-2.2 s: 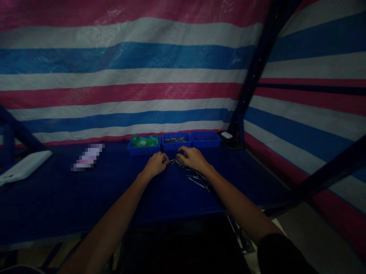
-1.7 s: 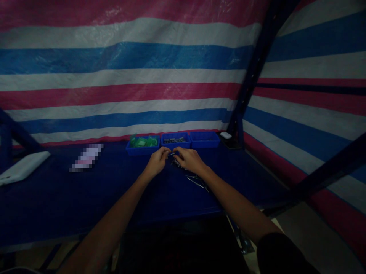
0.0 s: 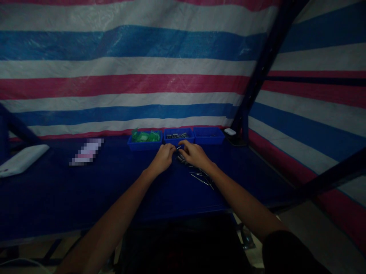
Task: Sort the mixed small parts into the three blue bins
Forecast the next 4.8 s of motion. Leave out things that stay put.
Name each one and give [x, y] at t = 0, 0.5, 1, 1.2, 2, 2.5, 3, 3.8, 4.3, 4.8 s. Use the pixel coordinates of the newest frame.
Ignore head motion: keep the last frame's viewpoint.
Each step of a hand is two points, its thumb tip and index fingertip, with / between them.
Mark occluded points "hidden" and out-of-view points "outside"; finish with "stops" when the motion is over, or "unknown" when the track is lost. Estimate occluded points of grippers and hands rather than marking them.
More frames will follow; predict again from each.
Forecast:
thin metal pin: [178, 148] [205, 131] hidden hidden hidden hidden hidden hidden hidden hidden
thin metal pin: hidden hidden [175, 154] [174, 149] [191, 135] hidden hidden hidden hidden hidden
thin metal pin: hidden hidden hidden hidden hidden hidden hidden [180, 152] [206, 130] hidden
left hand: [174, 149]/[176, 153] [175, 156]/[175, 154] [166, 155]/[169, 155] [165, 152]/[169, 155] [177, 151]/[178, 150] [178, 153]/[179, 153] [175, 145]/[176, 152] [176, 152]/[178, 154] [183, 150]/[181, 150] [178, 149]/[180, 151]
right hand: [181, 152]/[178, 145] [203, 133]/[205, 130] [181, 152]/[181, 145] [180, 153]/[178, 147] [196, 135]/[196, 138] [197, 139]/[199, 139] [183, 149]/[183, 149] [185, 149]/[184, 145] [203, 132]/[204, 134] [185, 150]/[184, 148]

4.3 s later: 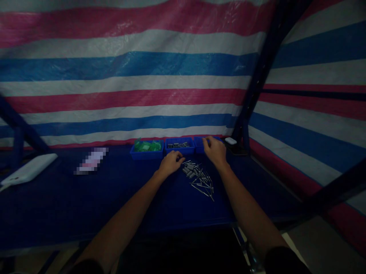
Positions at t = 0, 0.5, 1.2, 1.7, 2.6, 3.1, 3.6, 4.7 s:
thin metal pin: hidden hidden hidden hidden [185, 165] [183, 157] hidden hidden
left hand: [183, 158]/[181, 158] [178, 158]/[180, 160] [184, 164]/[184, 162] [185, 161]/[183, 159] [183, 167]/[184, 163] [179, 154]/[181, 160] [188, 162]/[192, 159] [195, 156]/[197, 157]
right hand: [202, 141]/[203, 143] [185, 158]/[184, 156] [207, 142]/[211, 138] [190, 155]/[189, 153] [206, 142]/[209, 139] [187, 157]/[187, 157] [208, 138]/[213, 139] [213, 138]/[214, 142]

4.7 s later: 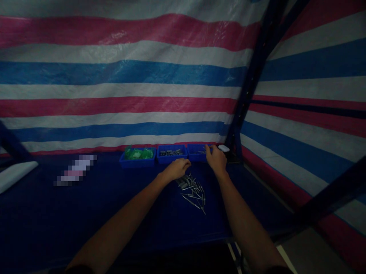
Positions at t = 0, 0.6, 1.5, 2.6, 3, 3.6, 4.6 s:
short silver metal sleeve: hidden hidden hidden hidden [173, 169] [178, 148] hidden
left hand: [188, 165]/[191, 166] [202, 166]/[204, 163] [174, 169]/[176, 168] [176, 182]/[180, 179] [172, 169]/[172, 168] [174, 169]/[177, 167] [173, 166]/[175, 166]
right hand: [206, 146]/[207, 150] [209, 164]/[207, 166] [192, 153]/[192, 154] [183, 151]/[187, 146] [178, 170]/[176, 166] [180, 153]/[181, 151] [179, 155]/[178, 153]

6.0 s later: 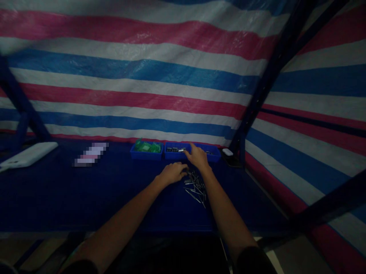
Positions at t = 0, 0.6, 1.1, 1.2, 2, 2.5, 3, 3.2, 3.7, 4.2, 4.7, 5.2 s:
short silver metal sleeve: hidden [179, 158] [186, 150] hidden hidden hidden hidden hidden hidden hidden hidden hidden
short silver metal sleeve: hidden hidden hidden hidden hidden [188, 169] [186, 146] [206, 120] hidden hidden hidden hidden
bunch of thin metal pins: [196, 188] [196, 188] [196, 188] [196, 188] [196, 188] [196, 188] [196, 188] [196, 188] [209, 185] [179, 171] [179, 175] [177, 176]
left hand: [186, 173]/[187, 170] [178, 157]/[177, 168] [185, 180]/[185, 177] [185, 179]/[185, 176] [181, 163]/[184, 166] [185, 170]/[186, 170] [180, 163]/[181, 165] [188, 203]/[188, 177] [206, 186]/[206, 179] [173, 167]/[180, 165] [172, 170]/[173, 171] [170, 170]/[172, 171]
right hand: [187, 149]/[189, 144] [182, 158]/[182, 159] [185, 153]/[187, 150] [184, 156]/[184, 154] [190, 145]/[187, 143] [187, 157]/[186, 156] [190, 148]/[188, 146] [204, 127]/[204, 123] [204, 203]/[205, 171] [177, 180]/[178, 160] [180, 178]/[180, 175] [180, 179]/[178, 174]

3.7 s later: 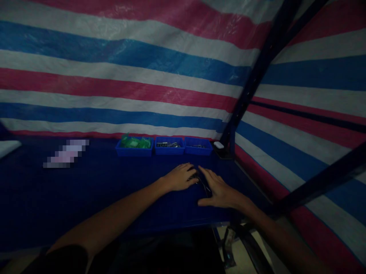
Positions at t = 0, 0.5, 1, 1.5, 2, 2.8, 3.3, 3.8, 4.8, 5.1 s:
bunch of thin metal pins: [202, 181] [172, 169] [171, 173] [170, 175] [177, 176] stops
thin metal pin: hidden hidden hidden hidden [170, 162] [203, 145] hidden hidden hidden hidden
thin metal pin: hidden hidden hidden hidden hidden hidden [171, 163] [199, 146] hidden hidden
thin metal pin: hidden hidden hidden hidden hidden hidden hidden [167, 171] [193, 145] hidden
left hand: [199, 182]/[199, 174] [164, 165]/[172, 162] [163, 168]/[165, 169] [162, 168]/[164, 169] [165, 161]/[166, 165] [167, 172]/[172, 168] [169, 162]/[168, 167] [161, 173]/[164, 170] [175, 183]/[169, 181] [164, 176]/[165, 178]
right hand: [198, 200]/[198, 166] [169, 178]/[169, 157] [172, 176]/[173, 172] [173, 177]/[170, 172] [173, 168]/[171, 162] [201, 145]/[203, 142] [172, 168]/[171, 164] [196, 147]/[201, 145] [193, 147]/[194, 148] [188, 152]/[192, 147]

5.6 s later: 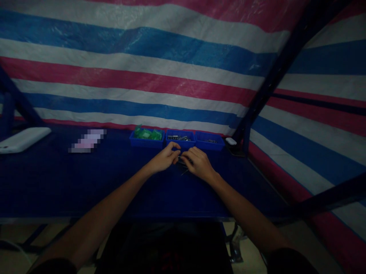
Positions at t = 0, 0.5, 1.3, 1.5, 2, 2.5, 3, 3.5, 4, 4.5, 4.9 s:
thin metal pin: [180, 155] [203, 141] hidden hidden hidden hidden hidden hidden hidden hidden hidden
thin metal pin: hidden hidden hidden hidden [182, 156] [194, 145] hidden hidden hidden hidden hidden
thin metal pin: hidden hidden hidden hidden hidden hidden hidden [183, 155] [190, 146] hidden hidden
left hand: [179, 151]/[180, 150] [177, 163]/[177, 165] [179, 163]/[179, 165] [177, 159]/[178, 162] [180, 152]/[177, 162] [182, 158]/[180, 160] [181, 150]/[181, 154] [180, 154]/[180, 157] [181, 151]/[183, 154] [182, 155]/[181, 158] [182, 150]/[181, 157]
right hand: [182, 157]/[182, 158] [201, 144]/[203, 140] [207, 140]/[212, 135] [185, 156]/[185, 152] [184, 156]/[184, 156] [195, 148]/[196, 147] [200, 143]/[200, 144] [187, 155]/[187, 153] [197, 146]/[196, 147] [188, 153]/[189, 150] [190, 151]/[189, 152]

